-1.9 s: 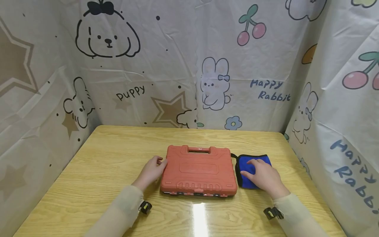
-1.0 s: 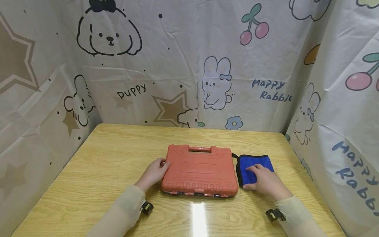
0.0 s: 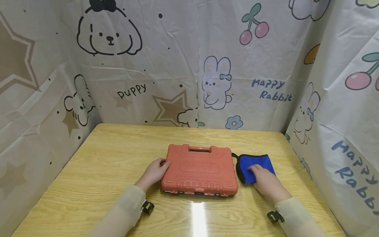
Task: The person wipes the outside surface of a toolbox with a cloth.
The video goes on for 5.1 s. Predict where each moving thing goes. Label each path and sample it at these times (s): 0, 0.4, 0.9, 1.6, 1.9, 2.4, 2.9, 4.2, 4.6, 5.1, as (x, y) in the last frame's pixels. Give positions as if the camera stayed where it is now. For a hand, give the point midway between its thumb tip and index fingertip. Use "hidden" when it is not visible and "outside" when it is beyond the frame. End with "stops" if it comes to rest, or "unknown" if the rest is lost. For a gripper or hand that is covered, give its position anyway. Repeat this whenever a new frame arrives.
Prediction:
blue cloth with black trim: (255, 169) (255, 166) (256, 163) (248, 156) (241, 155) (228, 151) (229, 151) (228, 167) (227, 172) (226, 172)
right hand: (245, 173) (246, 170) (252, 163) (247, 153) (237, 151) (220, 150) (220, 152) (218, 174) (218, 181) (215, 179)

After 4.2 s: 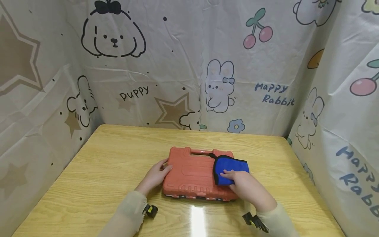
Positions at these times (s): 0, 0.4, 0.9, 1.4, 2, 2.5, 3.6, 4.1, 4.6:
blue cloth with black trim: (231, 170) (230, 176) (229, 176) (227, 164) (224, 154) (223, 161) (219, 183) (215, 170) (210, 159)
right hand: (220, 178) (220, 185) (218, 183) (215, 170) (210, 156) (210, 166) (206, 190) (202, 175) (196, 163)

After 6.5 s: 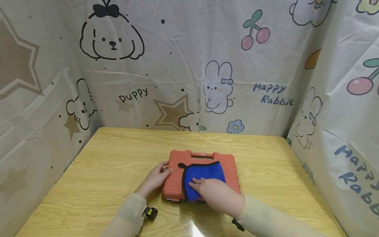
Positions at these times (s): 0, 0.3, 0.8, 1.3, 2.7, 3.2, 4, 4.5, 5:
blue cloth with black trim: (204, 180) (201, 169) (194, 160) (186, 156) (184, 184) (186, 191) (193, 159) (189, 139) (179, 144)
right hand: (191, 187) (189, 175) (181, 164) (173, 160) (171, 193) (176, 201) (192, 155) (186, 135) (175, 141)

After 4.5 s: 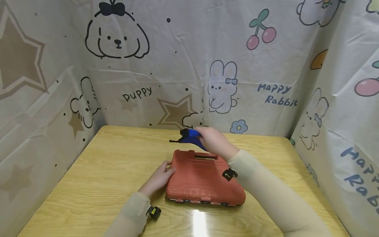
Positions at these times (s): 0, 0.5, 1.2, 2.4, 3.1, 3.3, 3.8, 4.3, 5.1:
blue cloth with black trim: (193, 138) (183, 143) (181, 147) (201, 149) (216, 149) (222, 148) (233, 151) (234, 151) (240, 160)
right hand: (190, 135) (179, 141) (179, 148) (199, 150) (214, 148) (220, 149) (227, 152) (227, 151) (233, 156)

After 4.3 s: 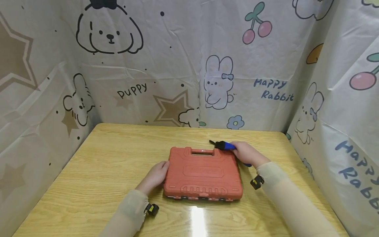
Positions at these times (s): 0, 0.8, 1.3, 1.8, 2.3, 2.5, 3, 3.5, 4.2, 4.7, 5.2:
blue cloth with black trim: (230, 147) (237, 156) (241, 168) (246, 184) (248, 196) (248, 202) (242, 205) (237, 206) (221, 206) (205, 207) (188, 206)
right hand: (224, 148) (230, 152) (234, 164) (237, 176) (240, 184) (238, 187) (233, 192) (227, 196) (210, 194) (194, 192) (177, 191)

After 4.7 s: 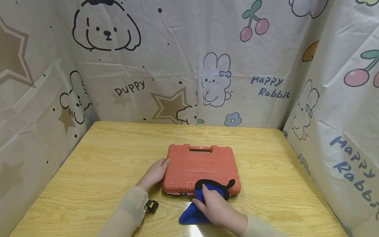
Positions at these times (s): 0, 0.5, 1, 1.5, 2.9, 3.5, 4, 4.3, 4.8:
blue cloth with black trim: (203, 203) (186, 202) (174, 203) (167, 203) (167, 204) (168, 204) (176, 203) (185, 196) (196, 178)
right hand: (193, 189) (175, 188) (164, 190) (156, 192) (156, 192) (159, 191) (173, 193) (182, 182) (195, 161)

